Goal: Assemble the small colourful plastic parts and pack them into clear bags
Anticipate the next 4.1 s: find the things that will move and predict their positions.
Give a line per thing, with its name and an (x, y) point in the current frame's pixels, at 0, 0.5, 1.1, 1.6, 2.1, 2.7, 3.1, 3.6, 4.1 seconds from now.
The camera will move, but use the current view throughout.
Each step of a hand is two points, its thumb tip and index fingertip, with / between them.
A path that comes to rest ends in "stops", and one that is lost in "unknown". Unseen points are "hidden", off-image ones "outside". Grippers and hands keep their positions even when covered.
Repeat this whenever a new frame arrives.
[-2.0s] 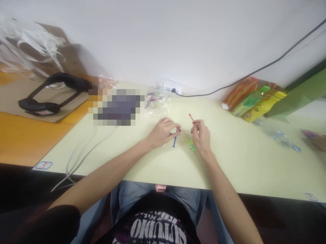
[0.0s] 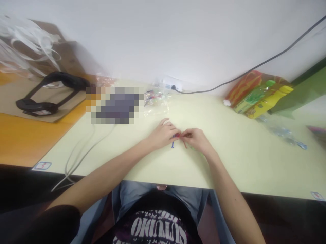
yellow plastic stick: (188, 141) (188, 141) (188, 139) (193, 126) (188, 130) (179, 126) stops
yellow plastic clip: hidden hidden (189, 139) (195, 126) (188, 131) (180, 129) stops
left hand: (179, 138)/(181, 136) (175, 138)/(178, 136) (179, 140)/(184, 135) (178, 131)/(185, 128) (183, 137)/(188, 128) (180, 133)/(181, 129) (180, 132)/(182, 128) (181, 134)/(180, 132) (180, 133)/(178, 133)
right hand: (182, 138)/(181, 139) (183, 134)/(182, 135) (191, 139)/(191, 139) (198, 127)/(199, 126) (192, 128)/(192, 129) (189, 127)/(190, 131) (184, 133)/(183, 134) (184, 134)/(183, 136) (182, 134)/(185, 138)

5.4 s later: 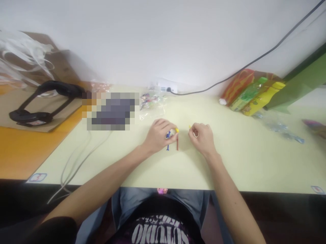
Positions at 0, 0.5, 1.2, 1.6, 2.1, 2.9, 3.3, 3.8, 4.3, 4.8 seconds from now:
yellow plastic stick: (191, 127) (184, 139) (178, 144) (178, 144) (178, 144) (178, 144) (178, 144) (178, 144) (178, 144) hidden
yellow plastic clip: (177, 130) (183, 140) (176, 138) (177, 138) hidden hidden hidden hidden hidden hidden
green plastic stick: hidden hidden (197, 145) (198, 137) (186, 140) (181, 137) (180, 136) (191, 138) (188, 139) (186, 139)
green plastic clip: hidden hidden (197, 147) (198, 137) (187, 137) (183, 139) (183, 140) (184, 137) (185, 140) (186, 140)
left hand: (176, 133)/(176, 130) (181, 140)/(184, 138) (176, 141)/(179, 137) (181, 145)/(182, 142) (183, 144)/(187, 136) (183, 143)/(183, 139) (184, 142)/(182, 140) (184, 139)/(183, 138) (186, 142)/(186, 133) (155, 134)/(158, 133)
right hand: (192, 131)/(193, 135) (186, 143)/(189, 148) (196, 149)/(197, 143) (197, 139)/(198, 137) (189, 137)/(186, 131) (186, 144)/(185, 147) (186, 144)/(186, 149) (199, 141)/(200, 147) (195, 143)/(198, 150) (156, 137)/(157, 133)

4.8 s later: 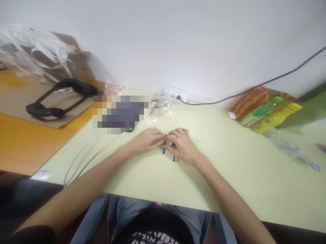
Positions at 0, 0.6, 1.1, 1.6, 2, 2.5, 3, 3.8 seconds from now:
black plastic stick: (165, 145) (163, 149) (162, 143) (170, 140) (176, 139) (173, 140) (172, 141) (161, 144)
black plastic clip: hidden hidden (160, 135) (155, 124) (166, 133) (169, 137) (170, 140) (160, 141)
left hand: (164, 143)/(167, 142) (162, 139)/(165, 137) (162, 136)/(163, 134) (157, 126)/(155, 123) (167, 138)/(167, 130) (168, 141)/(168, 135) (169, 143)/(170, 137) (158, 144)/(164, 141)
right hand: (165, 146)/(166, 142) (164, 146)/(165, 146) (162, 144)/(161, 144) (169, 135)/(168, 138) (171, 138)/(174, 137) (172, 138)/(172, 138) (170, 139)/(174, 143) (173, 146)/(170, 141)

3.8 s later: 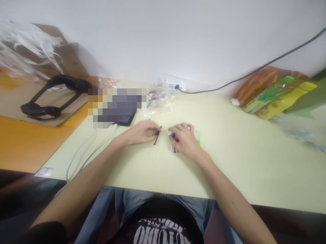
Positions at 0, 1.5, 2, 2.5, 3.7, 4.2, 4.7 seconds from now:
white plastic stick: (172, 145) (166, 144) (180, 127) (164, 133) (168, 132) (166, 139) hidden
white plastic clip: (170, 133) (163, 121) (165, 123) (167, 130) (168, 128) (167, 135) (163, 135)
left hand: (156, 136)/(162, 133) (161, 124)/(165, 121) (165, 127)/(165, 121) (168, 134)/(169, 130) (167, 131)/(168, 126) (167, 138)/(170, 136) (166, 138)/(168, 134)
right hand: (171, 137)/(168, 132) (168, 139)/(167, 142) (180, 124)/(178, 122) (169, 134)/(170, 134) (182, 123)/(182, 121) (174, 142)/(174, 139) (172, 140)/(171, 139)

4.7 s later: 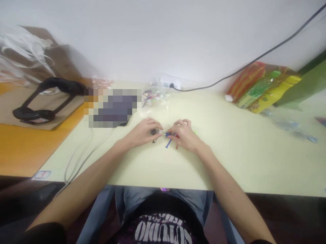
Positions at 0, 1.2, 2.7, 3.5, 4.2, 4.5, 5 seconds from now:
blue plastic stick: (170, 141) (169, 144) (171, 120) (170, 133) (163, 135) stops
blue plastic clip: (167, 134) (165, 116) (170, 125) (171, 128) (162, 132) stops
left hand: (162, 135)/(164, 132) (165, 119)/(165, 119) (170, 127)/(171, 123) (170, 130)/(172, 127) (163, 136)/(168, 132) (159, 137)/(162, 124) (158, 135)/(162, 126)
right hand: (168, 137)/(168, 137) (170, 139)/(171, 141) (175, 123)/(175, 121) (172, 127)/(175, 128) (175, 138)/(175, 132) (177, 136)/(175, 134) (179, 140)/(179, 135)

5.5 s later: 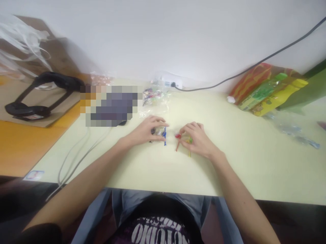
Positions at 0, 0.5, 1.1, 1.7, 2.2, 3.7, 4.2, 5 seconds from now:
red plastic stick: (178, 144) (178, 146) (176, 146) (176, 148) (172, 150) (172, 140) (173, 142) (174, 147)
red plastic clip: (178, 136) (176, 138) (173, 140) (174, 137) (171, 129) (173, 136) (175, 137) (176, 139)
left hand: (165, 141)/(170, 128) (169, 138)/(170, 134) (176, 147)/(180, 139) (175, 140)/(174, 136) (171, 133)/(173, 130) (173, 139)/(174, 134) (173, 140)/(175, 134) (176, 144)/(177, 139)
right hand: (180, 141)/(180, 137) (179, 142)/(174, 139) (179, 142)/(178, 145) (179, 140)/(177, 144) (174, 143)/(174, 147) (176, 136)/(175, 139) (178, 137)/(176, 139) (179, 137)/(179, 141)

